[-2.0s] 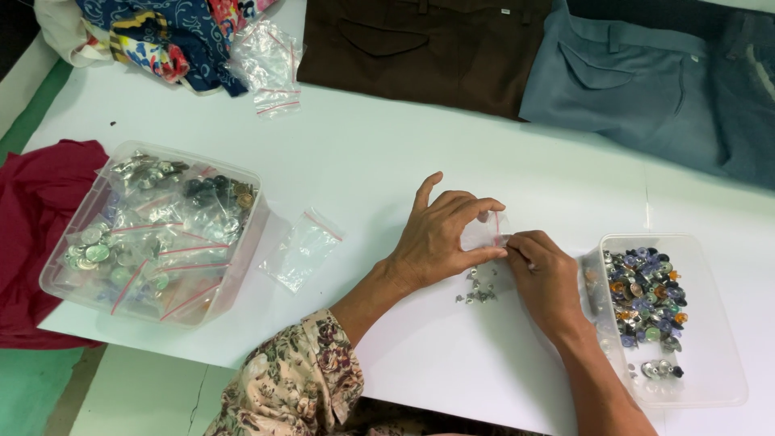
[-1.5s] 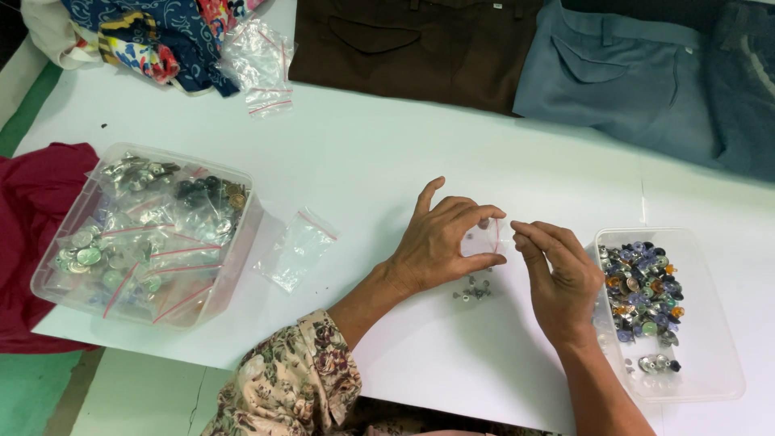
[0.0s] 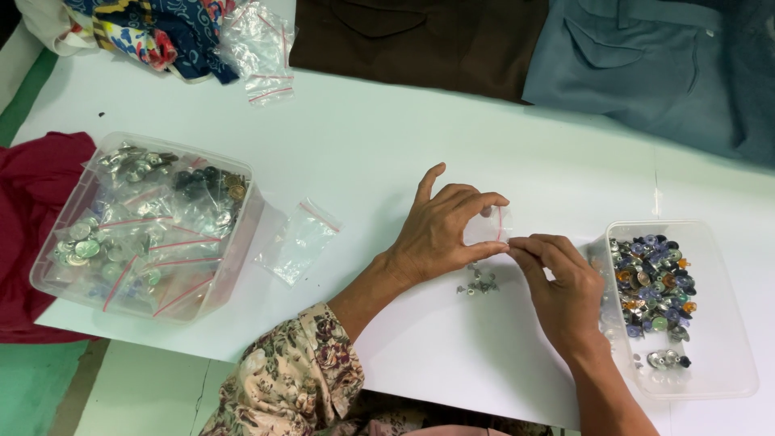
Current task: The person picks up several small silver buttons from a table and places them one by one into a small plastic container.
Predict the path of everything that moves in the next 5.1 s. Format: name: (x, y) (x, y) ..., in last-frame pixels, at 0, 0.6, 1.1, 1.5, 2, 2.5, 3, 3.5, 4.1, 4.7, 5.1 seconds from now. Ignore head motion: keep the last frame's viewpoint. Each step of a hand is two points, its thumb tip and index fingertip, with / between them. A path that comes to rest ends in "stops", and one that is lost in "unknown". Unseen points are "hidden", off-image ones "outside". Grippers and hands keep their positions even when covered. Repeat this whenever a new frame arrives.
small clear zip bag with red seal: (487, 225) (489, 230) (476, 210) (479, 214) (485, 225) (483, 220) (474, 208) (479, 217) (487, 233) (465, 200) (468, 204)
left hand: (506, 248)/(504, 201) (509, 258)/(506, 206) (494, 232)/(491, 182) (497, 236)/(495, 187) (504, 249)/(502, 200) (502, 245)/(501, 194) (494, 231)/(489, 180) (497, 241)/(495, 191) (502, 261)/(505, 213) (485, 223)/(483, 171) (488, 231)/(486, 178)
right hand: (514, 249)/(514, 243) (531, 242)/(528, 231) (479, 260)/(476, 251) (480, 258)/(477, 255) (526, 238)/(521, 233) (527, 241)/(522, 234) (500, 288)/(494, 269) (502, 277)/(502, 274) (523, 248)/(524, 242) (509, 252)/(509, 245) (476, 270)/(482, 266)

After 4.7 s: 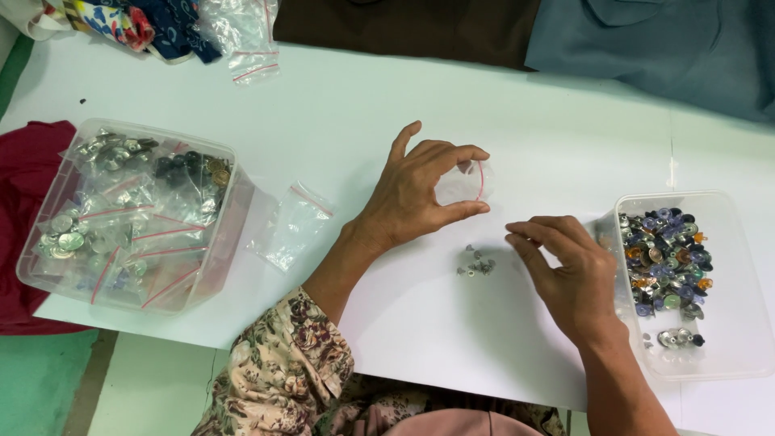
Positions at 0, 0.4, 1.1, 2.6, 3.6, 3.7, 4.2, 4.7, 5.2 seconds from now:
small clear zip bag with red seal: (465, 184) (468, 188) (477, 203) (490, 222) (476, 196) (476, 196) (481, 203) (483, 208) (492, 229)
small silver button: hidden hidden hidden hidden hidden hidden hidden (491, 261) (516, 226)
left hand: (487, 209)/(483, 153) (491, 217)/(487, 160) (494, 230)/(495, 177) (506, 253)/(511, 198) (495, 224)/(495, 171) (493, 225)/(495, 175) (496, 232)/(498, 184) (498, 238)/(500, 190) (506, 262)/(514, 209)
right hand: (513, 238)/(513, 231) (479, 257)/(485, 253) (503, 239)/(506, 241) (524, 223)/(522, 218) (497, 270)/(494, 260) (499, 268)/(491, 260) (503, 267)/(494, 265) (503, 267)/(493, 259) (522, 234)/(524, 223)

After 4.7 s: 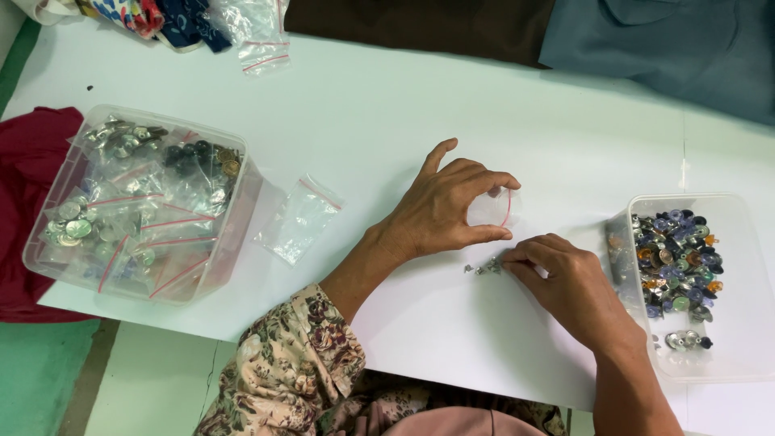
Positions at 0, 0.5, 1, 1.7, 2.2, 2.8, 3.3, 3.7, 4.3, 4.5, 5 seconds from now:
small clear zip bag with red seal: (494, 208) (503, 230) (483, 181) (488, 194) (491, 200) (494, 208) (494, 207) (494, 212) (484, 189) (483, 189) (486, 197)
small silver button: (500, 262) (528, 228) hidden hidden hidden hidden hidden hidden hidden hidden hidden
left hand: (509, 239)/(513, 190) (516, 264)/(526, 211) (503, 211)/(502, 158) (506, 223)/(507, 166) (508, 230)/(510, 175) (508, 238)/(512, 191) (506, 236)/(513, 190) (505, 241)/(513, 196) (498, 220)/(502, 171) (500, 220)/(503, 165) (504, 228)/(506, 174)
right hand: (512, 268)/(502, 260) (533, 235)/(536, 225) (508, 274)/(506, 257) (495, 274)/(497, 261) (499, 275)/(498, 267) (527, 261)/(518, 249) (500, 258)/(490, 249) (535, 239)/(526, 231) (516, 254)/(508, 242) (497, 261)/(492, 252) (495, 262)/(496, 257)

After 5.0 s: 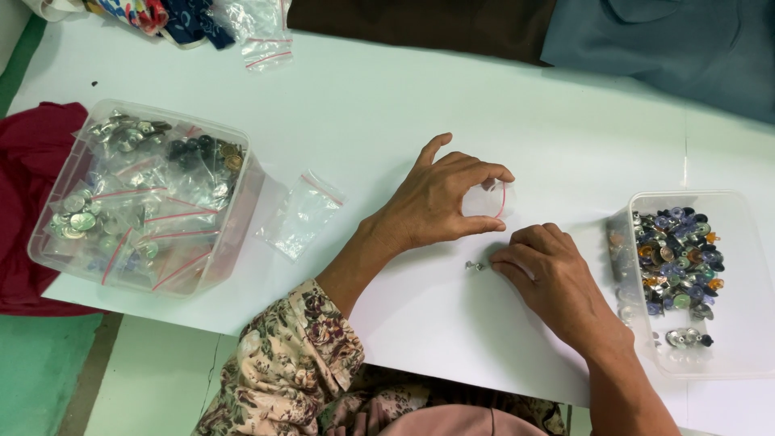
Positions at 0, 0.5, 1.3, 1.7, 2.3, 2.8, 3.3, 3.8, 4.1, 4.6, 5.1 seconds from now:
small clear zip bag with red seal: (488, 200) (492, 203) (499, 218) (497, 208) (488, 191) (494, 207) (502, 218) (489, 192) (491, 194) (502, 220) (507, 217)
small silver button: (469, 265) (469, 265) (469, 265) (469, 265) (469, 265) (469, 265) (469, 265) (491, 247) (505, 235) (532, 213) hidden
small silver button: (478, 266) (478, 266) (478, 266) (478, 266) (478, 264) (518, 242) hidden hidden hidden hidden hidden
small silver button: (492, 264) (502, 255) (529, 226) hidden hidden hidden hidden hidden hidden hidden hidden
left hand: (505, 230)/(508, 176) (507, 232)/(510, 181) (510, 249)/(518, 203) (511, 239)/(517, 191) (503, 221)/(506, 165) (507, 237)/(512, 193) (515, 251)/(523, 204) (505, 222)/(508, 165) (507, 225)/(509, 169) (517, 255)/(529, 210) (515, 228)/(542, 194)
right hand: (497, 264)/(498, 260) (512, 249)/(511, 244) (538, 230)/(539, 224) (533, 231)/(535, 227) (482, 273)/(483, 264) (526, 245)/(524, 239) (541, 229)/(545, 219) (472, 263)/(477, 248) (475, 264)/(478, 254) (539, 226)/(543, 213) (505, 244)/(515, 214)

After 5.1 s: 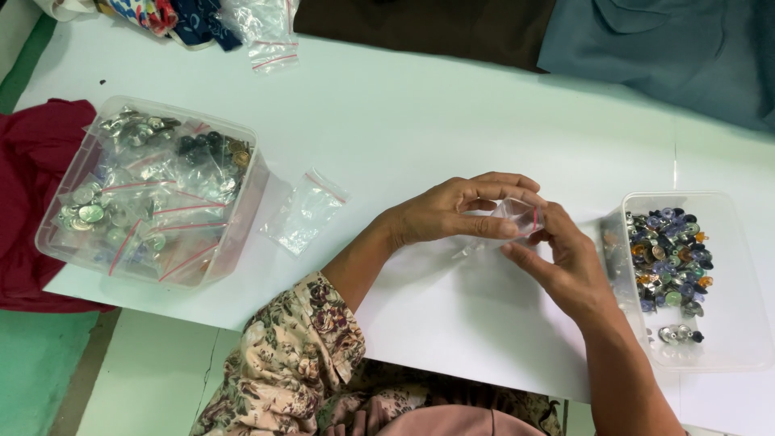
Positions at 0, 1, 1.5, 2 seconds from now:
small clear zip bag with red seal: (506, 223) (518, 187) (500, 172) (510, 156)
left hand: (515, 234)/(541, 200) (467, 145)/(481, 150) (486, 201)/(487, 176) (489, 187)/(486, 170)
right hand: (504, 250)/(514, 220) (513, 197)/(513, 196) (504, 189)/(503, 187) (497, 187)/(504, 182)

